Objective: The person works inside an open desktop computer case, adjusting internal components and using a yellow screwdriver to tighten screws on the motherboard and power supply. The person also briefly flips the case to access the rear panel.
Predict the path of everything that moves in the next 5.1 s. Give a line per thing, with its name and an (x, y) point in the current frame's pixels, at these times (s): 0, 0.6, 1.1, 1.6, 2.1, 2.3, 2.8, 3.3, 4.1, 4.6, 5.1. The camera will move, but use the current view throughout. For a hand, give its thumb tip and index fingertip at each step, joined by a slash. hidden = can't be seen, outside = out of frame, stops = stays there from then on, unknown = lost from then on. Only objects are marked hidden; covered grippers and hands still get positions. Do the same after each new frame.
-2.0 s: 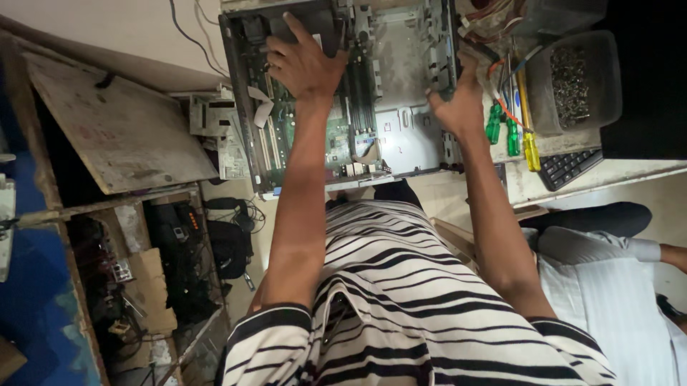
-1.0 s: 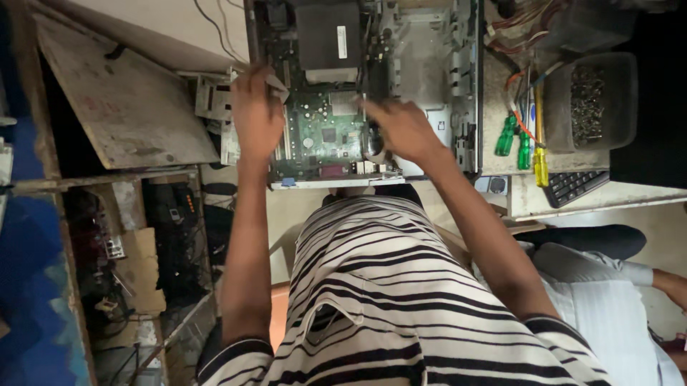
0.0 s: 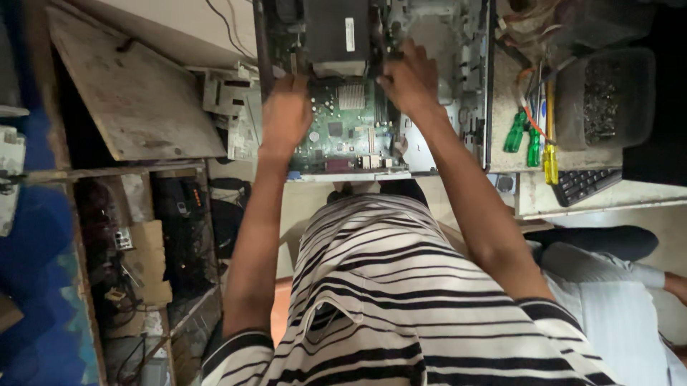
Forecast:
open desktop computer case: (376, 80) (376, 80) (376, 80) (376, 80) (376, 80) (376, 80) (376, 80) (376, 80) (365, 88) stops
black sleeved cable: (391, 102) (391, 108) (390, 111) (390, 117) (387, 117) (387, 117) (364, 77) (376, 74) (369, 26) stops
left hand: (301, 97)/(301, 76) (309, 75)/(310, 62) (309, 83)/(311, 67) (301, 85)/(306, 71) (302, 86)/(305, 77) (300, 78)/(289, 53) (360, 42)/outside (367, 55)/(312, 9) (366, 68)/(314, 18) (360, 58)/(325, 21) (340, 95)/(332, 29)
right hand: (379, 84)/(389, 81) (362, 81)/(366, 73) (374, 78)/(368, 72) (359, 87)/(366, 74) (360, 83)/(365, 73) (361, 84)/(366, 73) (356, 85)/(360, 74) (370, 77)/(377, 50) (383, 33)/(399, 19) (380, 30)/(395, 18) (377, 32)/(395, 23)

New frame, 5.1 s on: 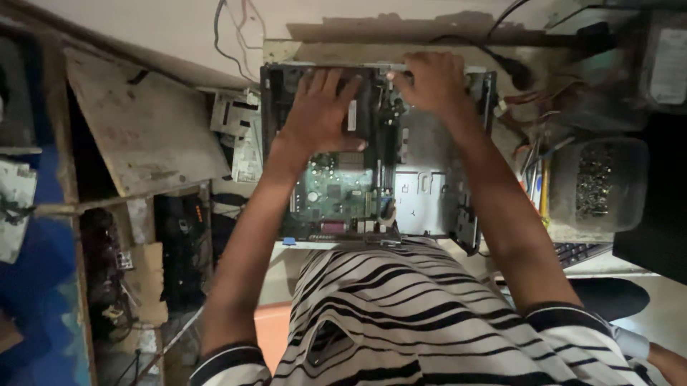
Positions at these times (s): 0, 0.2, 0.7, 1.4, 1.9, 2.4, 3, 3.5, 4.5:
open desktop computer case: (376, 155) (376, 154) (374, 154) (374, 154) (373, 156) (376, 124) (409, 164) (406, 197) (405, 201)
left hand: (353, 139)/(350, 81) (340, 143)/(364, 78) (333, 141)/(364, 97) (338, 131)/(358, 86) (318, 121)/(300, 92) (271, 190)/(268, 187) (276, 190)/(274, 203) (283, 202)/(272, 189) (259, 198)/(269, 181)

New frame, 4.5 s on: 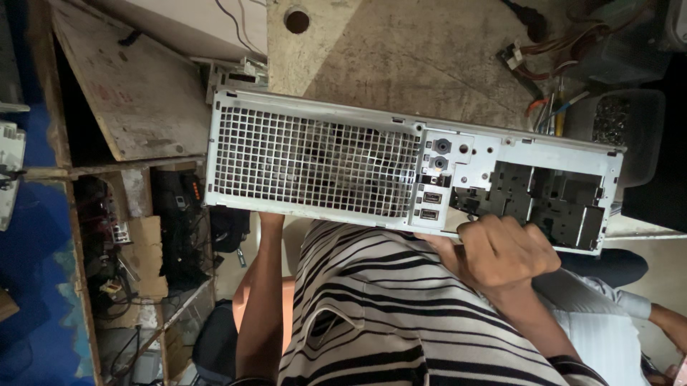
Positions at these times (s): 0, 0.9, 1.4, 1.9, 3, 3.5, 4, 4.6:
open desktop computer case: (413, 172) (413, 144) (402, 101) (399, 111) (387, 114) (391, 106) stops
black sleeved cable: (402, 108) (402, 108) (402, 108) (402, 108) (393, 123) (389, 175) (387, 186) (383, 201)
left hand: (260, 173)/(270, 156) (279, 170)/(276, 168) (277, 166)/(273, 166) (293, 192)/(287, 191) (298, 166)/(274, 147) (336, 93)/(322, 67) (335, 89)/(323, 63) (334, 95)/(324, 76)
right hand: (421, 230)/(478, 253) (426, 213)/(479, 221) (453, 38)/(474, 14) (426, 20)/(441, 1) (390, 100)/(397, 86) (381, 95)/(389, 85) (376, 91)/(388, 87) (379, 89)/(390, 86)

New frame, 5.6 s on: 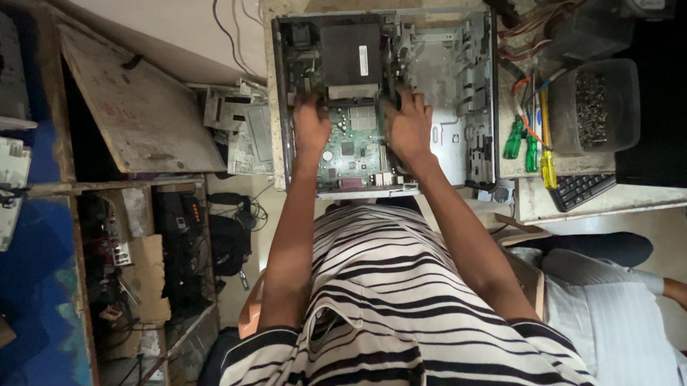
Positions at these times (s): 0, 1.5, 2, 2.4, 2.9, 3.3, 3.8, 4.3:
open desktop computer case: (386, 103) (369, 110) (368, 110) (369, 109) (369, 115) (371, 130) (373, 139) (372, 139)
black sleeved cable: (390, 107) (384, 107) (393, 100) (393, 103) (389, 112) (385, 126) (388, 134) (388, 131)
left hand: (323, 106)/(320, 86) (302, 117)/(298, 104) (303, 118)/(300, 102) (306, 115)/(302, 99) (302, 109)/(300, 112) (302, 127)/(299, 133) (305, 139)/(302, 145) (291, 140)/(295, 141)
right hand: (388, 118)/(379, 97) (379, 108)/(372, 96) (398, 95)/(390, 83) (392, 98)/(387, 93) (391, 110)/(387, 104) (391, 130)/(386, 122) (394, 143)/(390, 133) (392, 138)/(388, 128)

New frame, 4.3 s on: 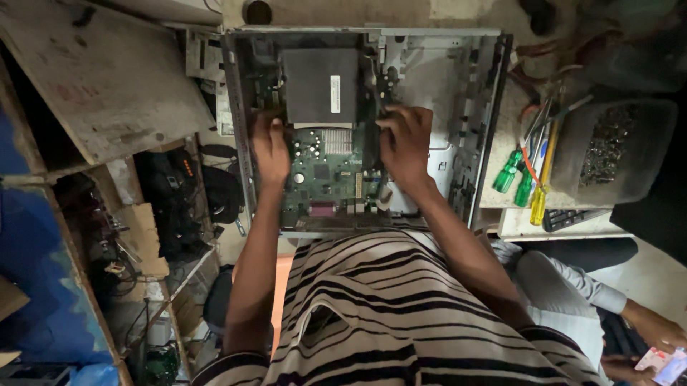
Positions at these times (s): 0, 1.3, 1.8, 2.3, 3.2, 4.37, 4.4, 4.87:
open desktop computer case: (363, 131) (354, 110) (354, 106) (356, 105) (363, 126) stops
yellow screwdriver: (544, 178) (545, 160) (575, 176) (548, 152) (460, 73) (380, 24) (380, 22) (364, 46)
black sleeved cable: (382, 123) (378, 117) (378, 117) (378, 117) (400, 97) (379, 153) stops
left hand: (274, 120)/(280, 118) (273, 88)/(270, 80) (273, 83)/(272, 76) (277, 82)/(276, 74) (414, 153)/(413, 121) (376, 40)/(381, 8) (370, 35)/(377, 5) (367, 44)/(361, 25)
right hand: (386, 130)/(382, 121) (539, 189)/(542, 185) (588, 228)/(591, 228) unknown

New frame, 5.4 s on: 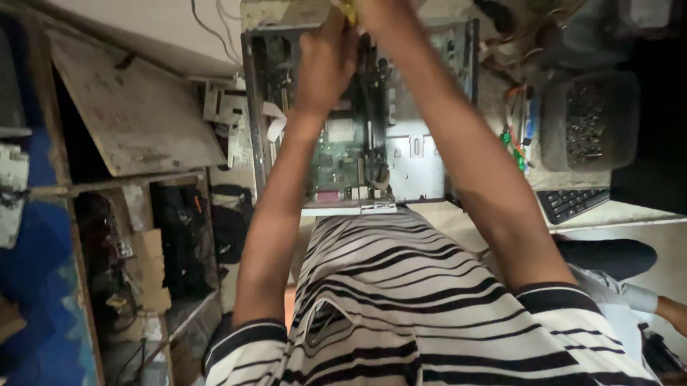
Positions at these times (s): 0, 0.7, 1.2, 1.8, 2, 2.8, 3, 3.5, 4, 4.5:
yellow screwdriver: (350, 15) (370, 34) (374, 28) (380, 21) (402, 41) (387, 45) (383, 46) (372, 50) (358, 39) (361, 7)
left hand: (355, 26)/(349, 15) (362, 59)/(369, 36) (353, 46)/(349, 8) (371, 56)/(367, 30) (350, 97)/(320, 55) (353, 116)/(314, 72) (351, 117)/(313, 72) (354, 116)/(314, 71) (350, 78)/(352, 55) (352, 48)/(357, 33)
right hand: outside outside/(381, 15) outside outside outside (344, 21)/(358, 54) (337, 11)/(350, 37) (411, 18)/(417, 60) outside/(379, 22) outside

